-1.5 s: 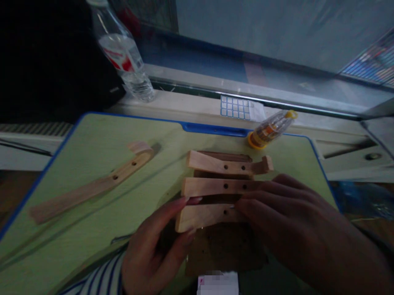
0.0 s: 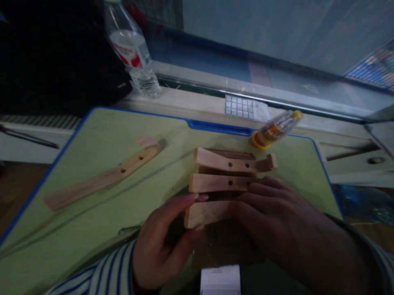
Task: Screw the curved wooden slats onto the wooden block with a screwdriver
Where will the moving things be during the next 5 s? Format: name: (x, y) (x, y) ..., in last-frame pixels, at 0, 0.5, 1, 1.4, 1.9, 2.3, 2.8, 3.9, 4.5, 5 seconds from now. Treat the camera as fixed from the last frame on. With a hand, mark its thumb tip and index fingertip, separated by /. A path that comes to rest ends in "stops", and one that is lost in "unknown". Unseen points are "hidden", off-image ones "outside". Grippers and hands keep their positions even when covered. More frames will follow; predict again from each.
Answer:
yellow and black screwdriver: hidden hidden (282, 225) (282, 225) (279, 216) (357, 236) hidden hidden hidden hidden
left hand: (191, 226)/(193, 198) (192, 225)/(193, 197) (195, 216)/(193, 190) (201, 215)/(187, 185) (204, 212)/(197, 185) (207, 208)/(198, 182) (204, 203)/(190, 175) (203, 205)/(196, 180) stops
right hand: (237, 230)/(237, 228) (238, 230)/(236, 229) (307, 222)/(296, 209) (295, 224)/(290, 210) (274, 218)/(273, 211) (333, 222)/(333, 209) (390, 239)/outside (274, 219)/(273, 182) (274, 218)/(272, 182) (274, 221)/(274, 184)

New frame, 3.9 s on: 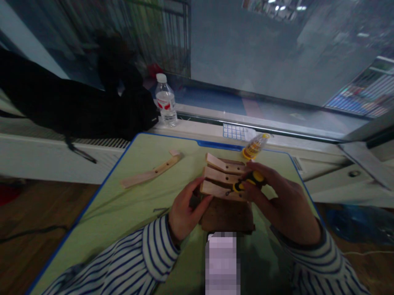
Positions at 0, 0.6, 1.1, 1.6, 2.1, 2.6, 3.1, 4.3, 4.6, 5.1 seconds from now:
left hand: (208, 196)/(203, 179) (207, 197)/(203, 179) (208, 196)/(203, 179) (208, 196)/(204, 179) (208, 196)/(204, 179) (208, 195)/(204, 178) (217, 190)/(220, 183) (224, 172)/(224, 166) (215, 168)/(215, 158) (208, 190)/(210, 174)

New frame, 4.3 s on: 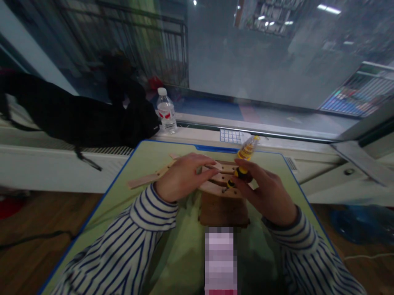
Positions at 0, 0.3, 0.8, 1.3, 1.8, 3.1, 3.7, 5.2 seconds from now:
left hand: (219, 171)/(220, 166) (211, 168)/(212, 160) (205, 188)/(207, 174) (204, 190)/(213, 183) (204, 189)/(210, 184) (212, 246)/(200, 236) (211, 197)/(195, 195) (206, 190)/(210, 183)
right hand: (235, 180)/(233, 164) (236, 180)/(233, 165) (238, 182)/(235, 168) (237, 181)/(236, 169) (236, 182)/(234, 168) (235, 184)/(231, 167) (235, 185)/(230, 167) (238, 187)/(236, 171)

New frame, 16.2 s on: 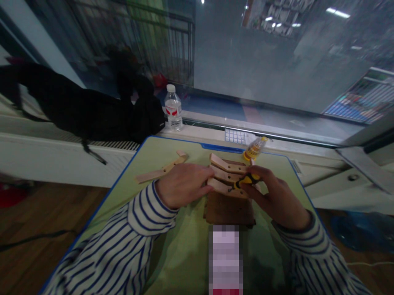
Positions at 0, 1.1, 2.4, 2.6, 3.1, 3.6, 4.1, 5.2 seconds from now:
yellow and black screwdriver: (246, 180) (247, 179) (247, 179) (246, 179) (245, 178) (243, 179) (241, 175) (240, 174)
left hand: (212, 186)/(217, 177) (213, 187)/(215, 179) (213, 187)/(213, 181) (213, 187)/(213, 180) (212, 188)/(215, 180) (212, 187)/(212, 181) (226, 183)/(225, 176) (237, 184)/(233, 183)
right hand: (245, 187)/(244, 172) (245, 188)/(248, 173) (245, 187)/(249, 173) (244, 187)/(248, 173) (242, 186)/(244, 168) (245, 185)/(240, 169) (242, 182)/(237, 169) (242, 180)/(235, 171)

